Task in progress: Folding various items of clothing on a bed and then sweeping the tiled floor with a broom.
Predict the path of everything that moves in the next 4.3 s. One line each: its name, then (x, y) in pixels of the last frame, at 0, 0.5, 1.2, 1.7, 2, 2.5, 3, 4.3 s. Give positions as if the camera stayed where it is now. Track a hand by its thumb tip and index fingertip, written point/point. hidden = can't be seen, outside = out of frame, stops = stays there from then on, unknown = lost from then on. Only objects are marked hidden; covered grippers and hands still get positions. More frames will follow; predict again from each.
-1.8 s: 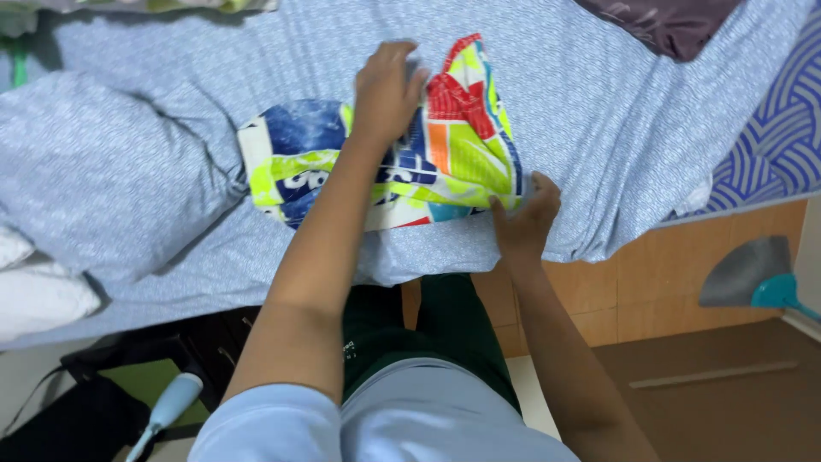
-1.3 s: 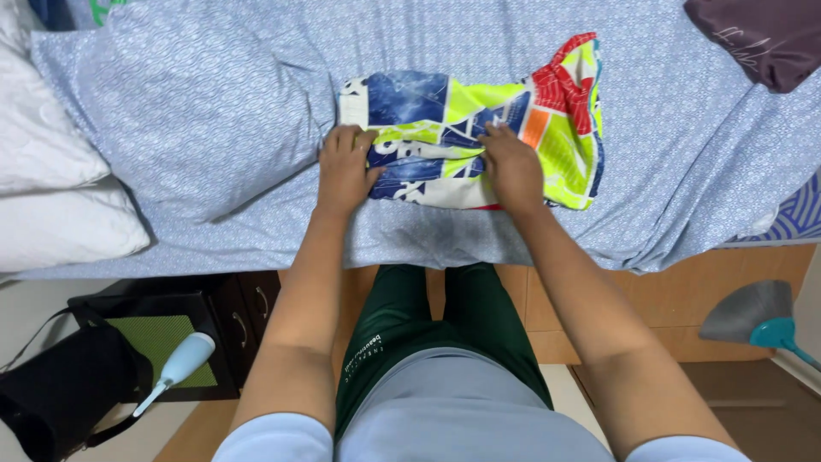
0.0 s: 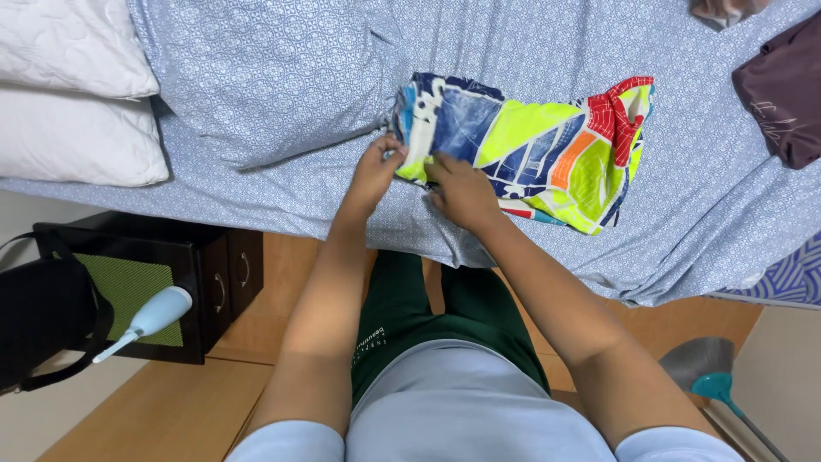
multicolored patterned shorts: (523, 151) (525, 138) (527, 133) (507, 164) (517, 147) (506, 153) (511, 166) (498, 156)
left hand: (405, 156)/(402, 146) (437, 164)/(437, 149) (431, 163)/(430, 150) (425, 113)/(419, 102) (395, 121)/(392, 122) (385, 152)/(373, 144) (484, 151)/(493, 124) (564, 115)/(590, 85)
right hand: (432, 199)/(429, 155) (540, 86)/(547, 59) (588, 16)/(587, 3) (470, 88)/(469, 60) (418, 173)/(403, 145) (607, 168)/(649, 147) (550, 201)/(588, 162) (698, 101)/(710, 102)

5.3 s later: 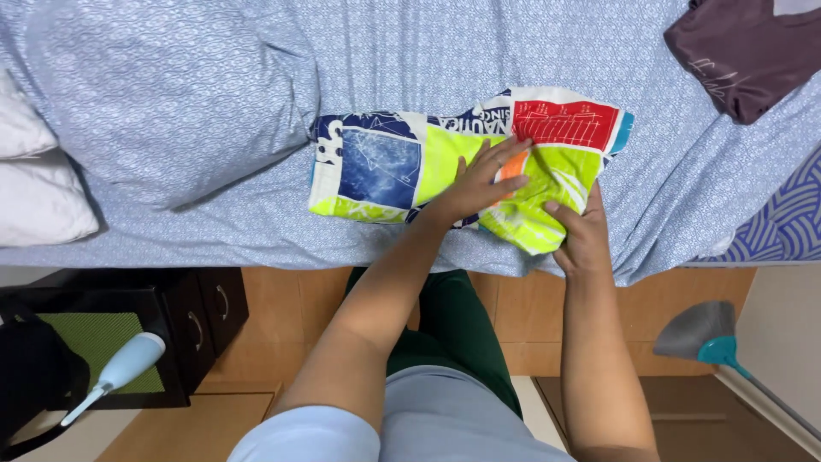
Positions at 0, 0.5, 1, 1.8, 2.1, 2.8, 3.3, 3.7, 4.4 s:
multicolored patterned shorts: (459, 157) (388, 159) (393, 164) (376, 174) (389, 163) (597, 150) (778, 49) (727, 36) (727, 36)
left hand: (525, 188)/(524, 145) (359, 174)/(334, 142) (352, 160)/(336, 136) (314, 220)/(307, 197) (355, 203)/(316, 178) (583, 138)/(573, 90) (778, 42)/outside (649, 126)/(719, 74) (481, 328)/(540, 294)
right hand: (545, 207)/(569, 159) (330, 239)/(334, 188) (355, 238)/(342, 223) (318, 125)/(326, 72) (358, 266)/(345, 189) (688, 141)/(676, 114) outside (694, 154)/(779, 122) (561, 367)/(618, 372)

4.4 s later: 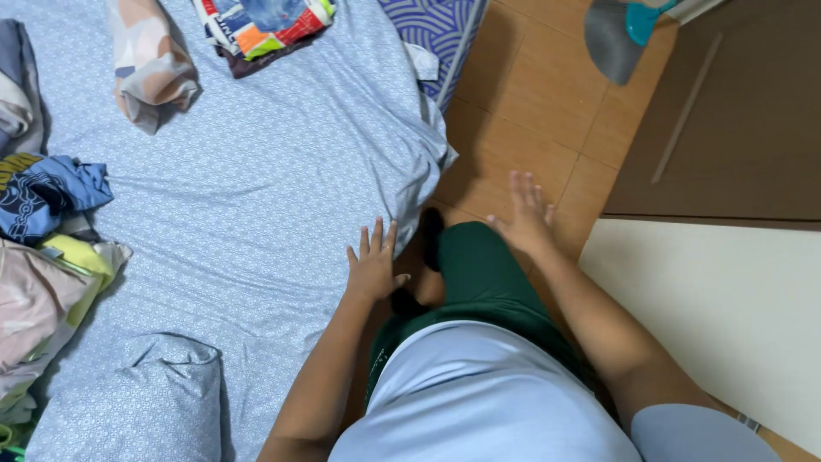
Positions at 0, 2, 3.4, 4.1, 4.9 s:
gray and teal broom: (640, 22) (651, 25) (444, 305) (429, 363) (432, 336)
left hand: (407, 281)/(395, 221) (648, 70)/(619, 30) (461, 312)/(449, 307) (444, 365)/(437, 362) (431, 353)/(427, 352)
right hand: (484, 221)/(511, 171) outside (507, 290)/(481, 294) (486, 337)/(460, 345) (480, 337)/(454, 341)

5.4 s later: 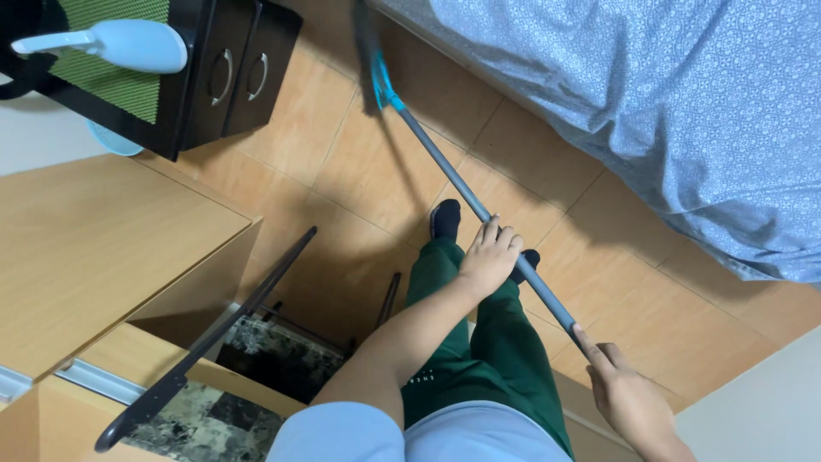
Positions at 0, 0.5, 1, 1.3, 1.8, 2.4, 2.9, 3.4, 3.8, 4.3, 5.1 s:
gray and teal broom: (462, 187) (326, 55) (462, 170) (473, 249) (282, 240) (431, 264) (412, 279) (558, 338) (546, 347) (576, 326) (624, 343)
left hand: (510, 250)/(513, 237) (356, 110)/(363, 69) (494, 216)/(499, 199) (524, 308)/(526, 291) (329, 263)/(328, 246) (465, 289)/(469, 277) (438, 282)/(440, 273) (576, 349)/(578, 336) (562, 358)/(568, 348) (598, 344)/(599, 338) (632, 369)/(639, 356)
right hand: (592, 369)/(576, 322) (465, 188)/(431, 144) (566, 311)/(547, 266) (600, 403)/(585, 356) (401, 300)/(369, 272) (528, 369)/(509, 326) (515, 376)/(490, 330) outside/(680, 445) outside/(644, 427) outside/(691, 423) outside/(707, 458)

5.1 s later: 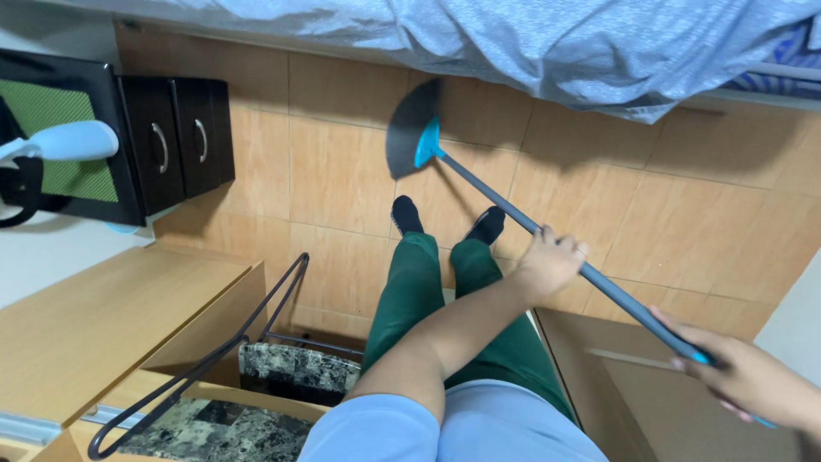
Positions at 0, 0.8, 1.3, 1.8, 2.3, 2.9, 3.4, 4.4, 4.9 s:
gray and teal broom: (539, 231) (616, 264) (545, 325) (375, 356) (227, 303) (270, 231) (291, 145) (386, 158) (293, 294)
left hand: (568, 257)/(572, 243) (628, 295)/(628, 291) (538, 333)/(573, 332) (352, 341)/(383, 320) (168, 318)/(191, 300) (184, 212)/(226, 230) (305, 33)/(329, 96) (376, 68)/(402, 117) (265, 245)/(285, 262)
right hand: (667, 364)/(648, 313) (725, 424)/(711, 372) outside/(540, 447) outside/(278, 453) (20, 339)/(65, 348) (291, 213)/(277, 201) (318, 133)/(317, 119) (402, 141)/(393, 135) (307, 273)/(303, 287)

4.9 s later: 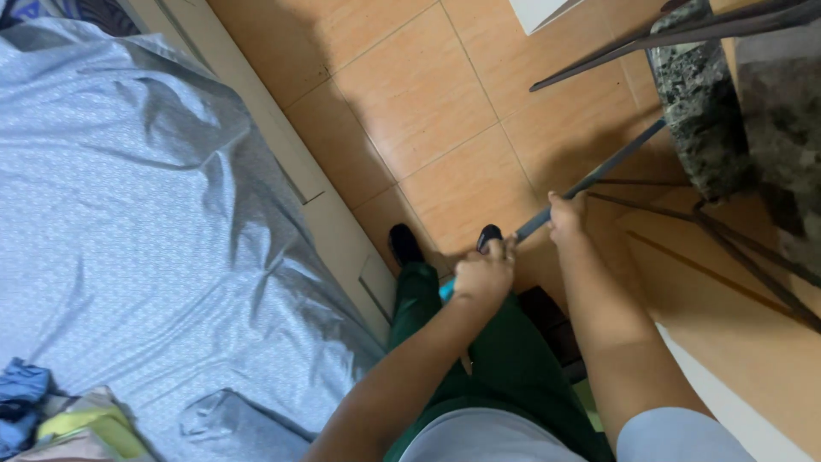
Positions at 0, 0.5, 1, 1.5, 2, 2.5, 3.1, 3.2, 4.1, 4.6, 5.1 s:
gray and teal broom: (564, 200) (434, 238) (426, 170) (395, 97) (358, 112) (339, 149) (324, 79) (370, 93) (277, 209) (334, 330) (336, 123)
left hand: (494, 266)/(508, 237) (369, 359)/(381, 315) (358, 268)/(364, 237) (318, 223)/(322, 181) (266, 263)/(271, 208) (247, 203)/(247, 194) (242, 230)/(244, 182) (286, 187)/(289, 161) (159, 387)/(169, 320) (247, 446)/(180, 460) (257, 103)/(208, 81)
right hand: (549, 193)/(575, 185) (415, 247)/(435, 249) (421, 165)/(441, 153) (392, 119)/(425, 97) (360, 140)/(393, 110) (359, 140)/(361, 139) (333, 100)/(364, 71) (373, 97)/(392, 85) (308, 198)/(292, 202) (351, 323)/(343, 319) (373, 127)/(364, 128)

